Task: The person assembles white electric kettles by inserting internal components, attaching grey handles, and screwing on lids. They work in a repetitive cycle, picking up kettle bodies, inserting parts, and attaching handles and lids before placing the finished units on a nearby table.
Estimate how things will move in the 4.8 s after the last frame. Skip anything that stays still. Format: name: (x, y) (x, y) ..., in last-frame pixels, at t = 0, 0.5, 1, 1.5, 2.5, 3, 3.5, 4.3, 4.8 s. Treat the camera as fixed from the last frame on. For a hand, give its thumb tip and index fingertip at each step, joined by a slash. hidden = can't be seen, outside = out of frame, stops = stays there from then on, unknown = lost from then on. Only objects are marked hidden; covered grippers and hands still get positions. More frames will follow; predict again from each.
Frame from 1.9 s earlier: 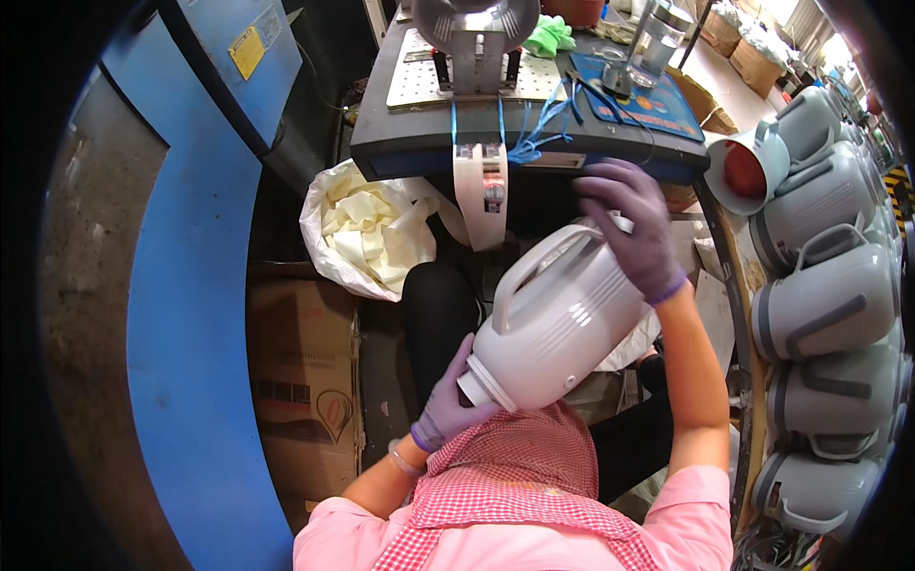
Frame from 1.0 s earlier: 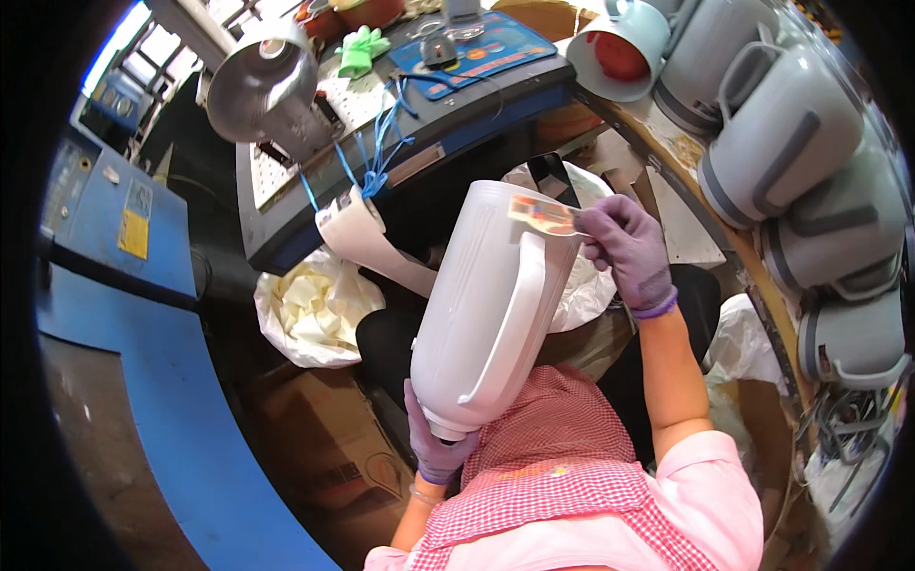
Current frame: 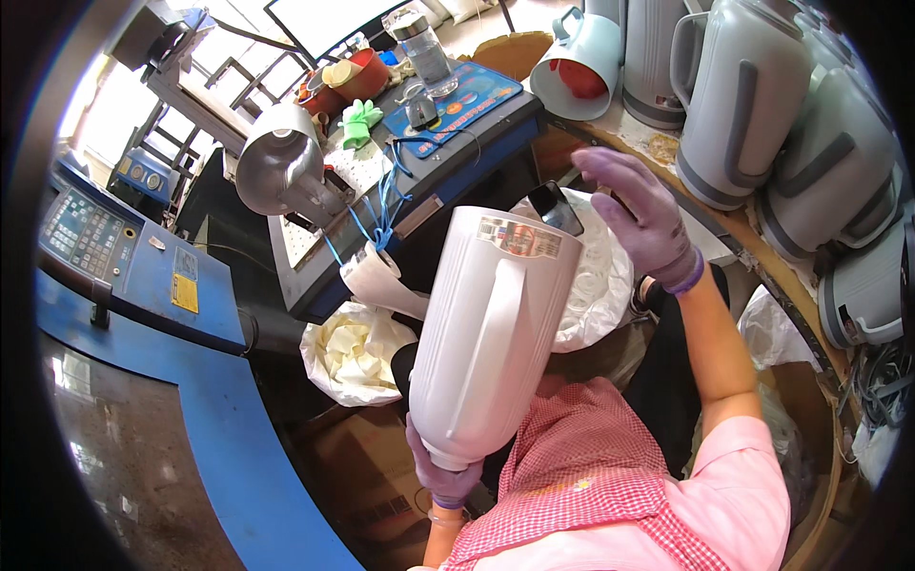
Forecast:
white kettle body: (493, 335) (447, 164) (288, 100) (281, 156) stops
white kettle body: (282, 161) (282, 161) (205, 224) (238, 396) (552, 363) (646, 397) (599, 379) (567, 431) (515, 421)
grey U-shaped handle: hidden hidden hidden hidden hidden hidden hidden (539, 384) (537, 256)
left hand: (480, 446)/(406, 421) (267, 253)/(255, 241) (234, 266)/(238, 259) (351, 430)/(316, 421) (415, 361)/(392, 281) (504, 404)/(472, 310) (499, 401)/(450, 306) (533, 465)/(481, 410) (516, 480)/(453, 429)
right hand: (601, 203)/(582, 169) (569, 191)/(558, 169) (346, 91)/(355, 106) (317, 154)/(328, 105) (785, 457)/(784, 459) unknown

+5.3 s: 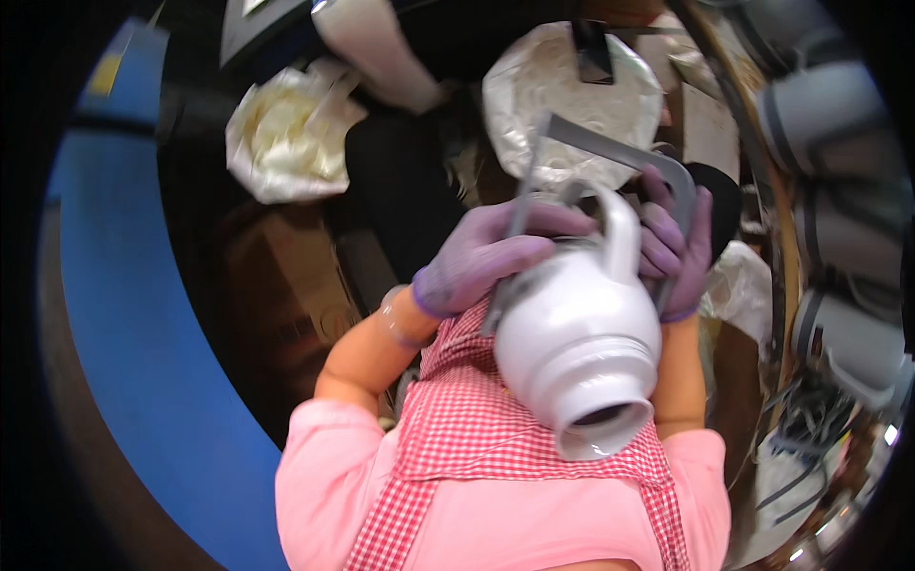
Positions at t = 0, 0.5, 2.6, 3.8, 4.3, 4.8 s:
white kettle body: (576, 335) (588, 328) (601, 328) (633, 300) (630, 298) (564, 144)
grey U-shaped handle: (615, 148) (630, 150) (661, 189) (752, 168) (716, 146) (502, 47)
left hand: (542, 242)/(571, 206) (564, 239)/(578, 237) (604, 226)/(610, 233) (644, 224)/(646, 198) (638, 236)/(642, 206) (524, 70)/(514, 61)
right hand: (703, 192)/(643, 165) (723, 214)/(669, 173) (725, 241)/(684, 205) (626, 390)/(704, 326) (629, 395)/(703, 311) (717, 33)/(711, 9)

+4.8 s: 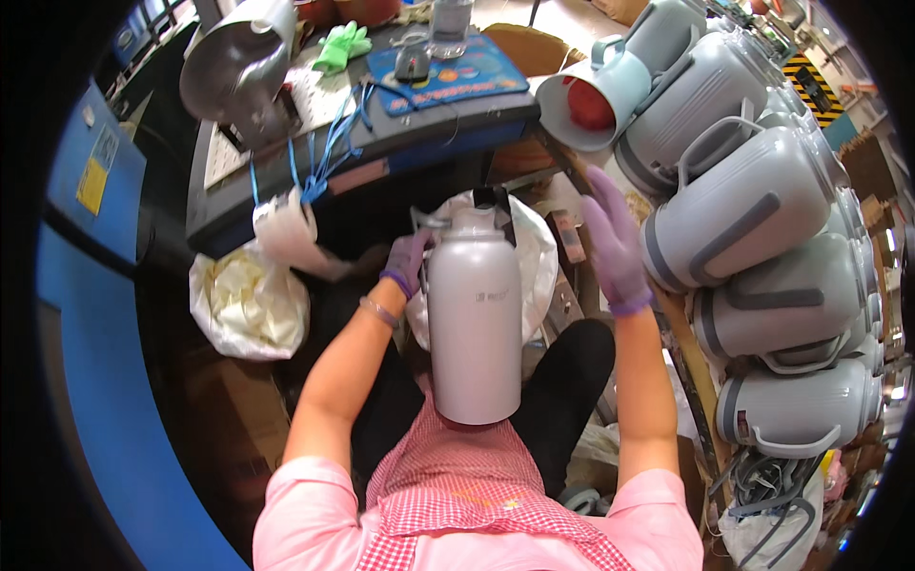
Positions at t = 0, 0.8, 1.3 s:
white kettle body: (475, 317) (504, 315) (504, 315)
grey U-shaped handle: (420, 228) (450, 218) (450, 218)
liner in red plastic wrap: (589, 104) (579, 120) (556, 198)
left hand: (440, 249)/(433, 238) (515, 118)/(559, 133) (524, 184)/(562, 189)
right hand: (594, 201)/(594, 170) (582, 137)/(584, 128) (549, 283)/(546, 261)

